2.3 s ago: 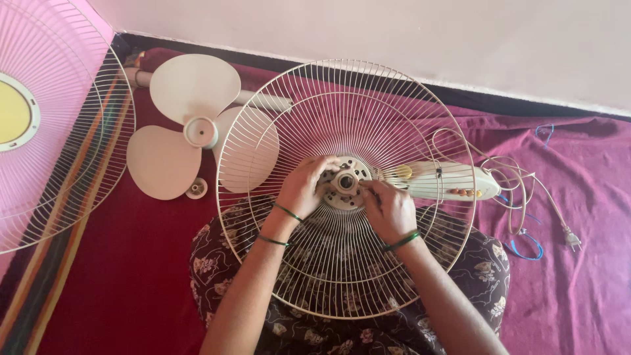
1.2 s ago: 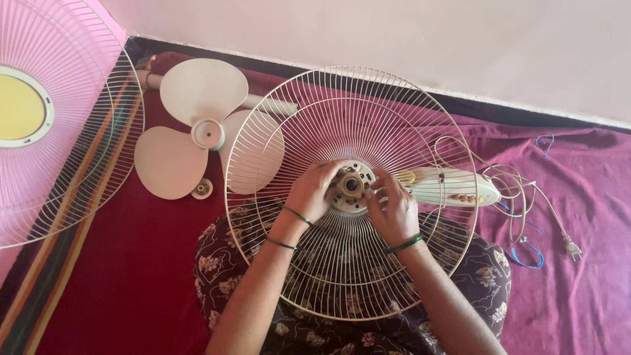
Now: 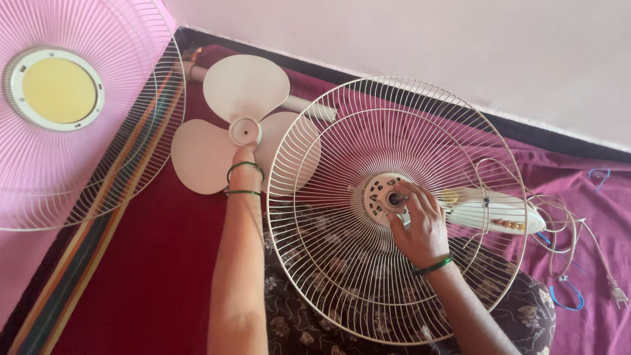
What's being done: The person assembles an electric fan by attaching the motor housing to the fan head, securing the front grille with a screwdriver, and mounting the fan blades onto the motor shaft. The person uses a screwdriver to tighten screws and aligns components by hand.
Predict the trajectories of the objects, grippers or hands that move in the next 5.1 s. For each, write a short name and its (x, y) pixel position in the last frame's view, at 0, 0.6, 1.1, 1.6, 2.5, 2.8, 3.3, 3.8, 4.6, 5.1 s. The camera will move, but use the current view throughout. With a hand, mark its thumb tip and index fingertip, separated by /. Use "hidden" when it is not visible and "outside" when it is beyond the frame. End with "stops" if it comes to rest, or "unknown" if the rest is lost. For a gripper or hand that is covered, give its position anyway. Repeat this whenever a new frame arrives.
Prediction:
white three-blade fan propeller: (246, 132) (240, 124) (219, 79) (402, 54) (418, 163) (422, 163) (422, 164) (426, 165) (450, 80) (440, 102)
left hand: (252, 136)/(254, 137) (223, 140)/(230, 136) (205, 120)/(197, 100) (262, 139)/(273, 93) (356, 175)/(362, 147) (316, 167)/(345, 133) (333, 144)/(396, 148) (385, 164)/(409, 157) (398, 117)/(382, 80) (394, 137)/(379, 109)

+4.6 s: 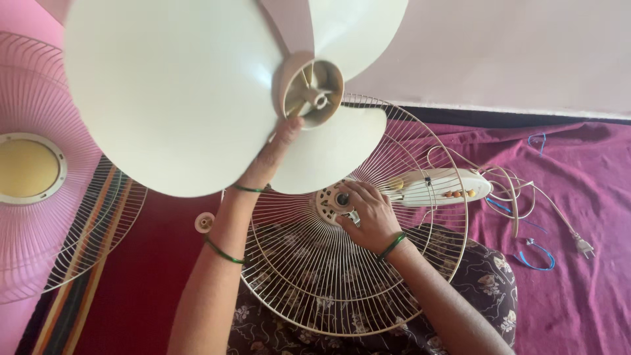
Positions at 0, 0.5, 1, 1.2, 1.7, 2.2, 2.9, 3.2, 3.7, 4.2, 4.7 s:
white three-blade fan propeller: (311, 94) (320, 111) (342, 164) (348, 186) (341, 191) (350, 190) (372, 186) (403, 180) (366, 190) (356, 191) (350, 191)
left hand: (299, 130)/(288, 100) (309, 148)/(298, 125) (319, 178)/(338, 163) (329, 194)/(342, 188) (317, 201)/(332, 197) (325, 198)/(335, 192) (324, 196)/(336, 189) (331, 200)/(345, 191) (320, 195)/(334, 202) (224, 161)/(244, 146) (357, 222)/(350, 160)
right hand: (336, 217)/(342, 188) (339, 217)/(344, 186) (345, 215)/(345, 191) (343, 218)/(342, 194) (351, 220)/(345, 200) (401, 197)/(366, 192) (410, 198)/(387, 200) (411, 196)/(389, 200) (405, 193)/(384, 201) (397, 191)/(377, 198) (395, 189)/(376, 202)

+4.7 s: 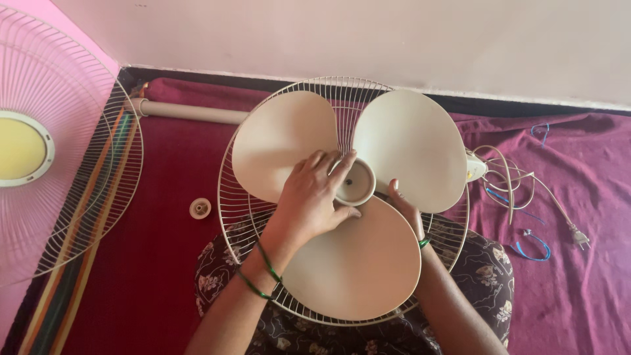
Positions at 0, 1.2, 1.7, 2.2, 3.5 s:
white three-blade fan propeller: (351, 181) (339, 173) (351, 183) (354, 170) (342, 176)
left hand: (358, 212)/(352, 149) (342, 203)/(336, 149) (348, 207)/(362, 162) (357, 199)/(357, 145) (338, 203)/(347, 154)
right hand: (396, 180)/(376, 193) (409, 256)/(405, 243) (459, 188)/(463, 159) (461, 185)/(457, 166) (458, 186)/(458, 159)

